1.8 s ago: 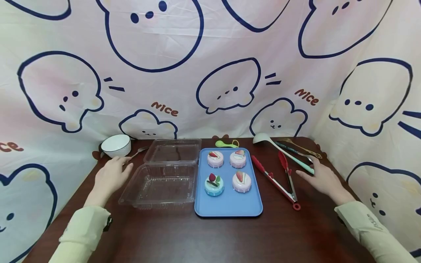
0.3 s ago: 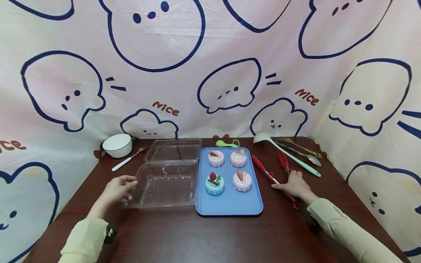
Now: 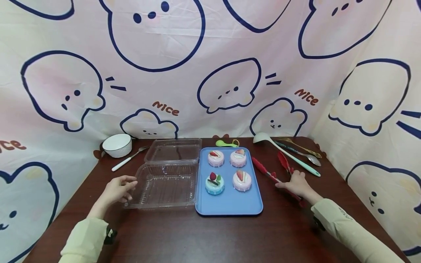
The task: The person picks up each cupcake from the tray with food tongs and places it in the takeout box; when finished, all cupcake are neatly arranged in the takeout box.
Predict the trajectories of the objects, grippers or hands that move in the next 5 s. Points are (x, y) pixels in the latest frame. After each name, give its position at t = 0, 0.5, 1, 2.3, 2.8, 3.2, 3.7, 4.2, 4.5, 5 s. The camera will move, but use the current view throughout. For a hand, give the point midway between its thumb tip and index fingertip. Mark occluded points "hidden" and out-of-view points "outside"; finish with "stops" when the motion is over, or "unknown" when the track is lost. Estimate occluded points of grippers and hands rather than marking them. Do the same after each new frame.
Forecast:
red food tongs: (282, 178) (282, 177) (283, 176) (267, 194) (268, 194) (268, 192) (259, 181) (230, 177) (206, 179) (179, 180)
pink cupcake with pale strawberry slice: (242, 181) (242, 181) (242, 181) (242, 181) (242, 180) (242, 177) (232, 165) (205, 161) (180, 163) (155, 169)
right hand: (279, 181) (280, 177) (283, 179) (270, 197) (270, 197) (269, 196) (260, 186) (234, 182) (208, 185) (181, 185)

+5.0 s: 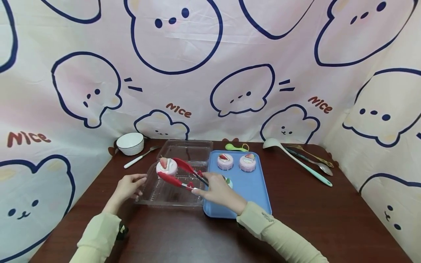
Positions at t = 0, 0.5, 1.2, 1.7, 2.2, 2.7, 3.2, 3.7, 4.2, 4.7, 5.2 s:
red food tongs: (189, 179) (182, 180) (180, 181) (180, 182) (179, 181) (178, 180) (184, 175) (242, 184) (251, 198) stops
pink cupcake with pale strawberry slice: (166, 167) (161, 172) (162, 175) (163, 177) stops
right hand: (191, 184) (184, 187) (182, 190) (182, 191) (181, 192) (180, 191) (188, 178) (243, 187) (253, 203) stops

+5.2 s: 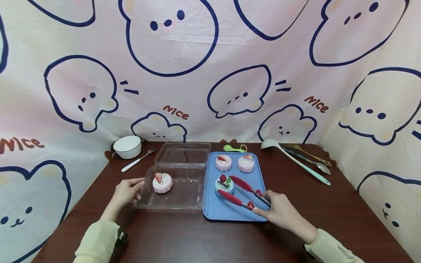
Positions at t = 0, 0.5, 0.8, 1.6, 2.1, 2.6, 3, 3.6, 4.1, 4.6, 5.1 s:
red food tongs: (251, 198) (243, 186) (225, 185) (199, 192) (193, 192) stops
blue cupcake with berry and leaf: (224, 186) (216, 170) (197, 172) (173, 190) (169, 193) (169, 194) (170, 195) stops
right hand: (252, 204) (246, 192) (228, 192) (203, 199) (201, 198) (197, 198) (199, 196) (202, 193) (199, 196) stops

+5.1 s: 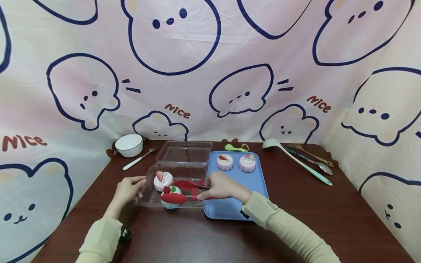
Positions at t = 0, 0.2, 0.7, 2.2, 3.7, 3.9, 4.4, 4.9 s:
red food tongs: (193, 191) (192, 190) (186, 190) (239, 169) (231, 168) (222, 173) (206, 183) (205, 184)
pink cupcake with red strawberry slice: (225, 162) (225, 162) (225, 162) (225, 162) (210, 154) (198, 162) (184, 176) (185, 178)
right hand: (199, 196) (197, 196) (192, 195) (241, 178) (234, 175) (224, 180) (209, 191) (208, 192)

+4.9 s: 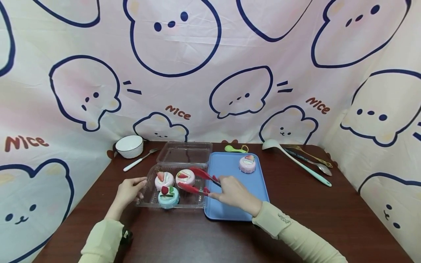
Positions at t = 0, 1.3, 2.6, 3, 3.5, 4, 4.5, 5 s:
red food tongs: (206, 184) (200, 183) (260, 168) (266, 174) (264, 174) (265, 174) (264, 174) (254, 172)
pink cupcake with pale strawberry slice: (247, 164) (247, 164) (247, 164) (247, 164) (247, 164) (248, 164) (247, 162) (232, 157)
right hand: (209, 192) (204, 191) (261, 174) (268, 183) (265, 183) (265, 182) (266, 181) (256, 180)

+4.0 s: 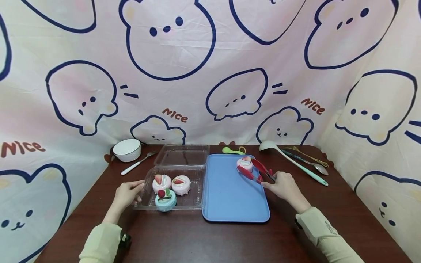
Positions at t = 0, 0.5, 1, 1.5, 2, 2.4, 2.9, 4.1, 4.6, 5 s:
red food tongs: (262, 175) (262, 174) (251, 172) (226, 187) (216, 195) (213, 195) (210, 194) (208, 193) (208, 192) (207, 189)
pink cupcake with pale strawberry slice: (245, 164) (244, 162) (228, 158) (197, 175) (188, 188) (187, 191) (186, 193) (187, 196) stops
right hand: (263, 183) (263, 182) (253, 180) (229, 194) (218, 200) (217, 201) (215, 199) (213, 199) (211, 196) (211, 194)

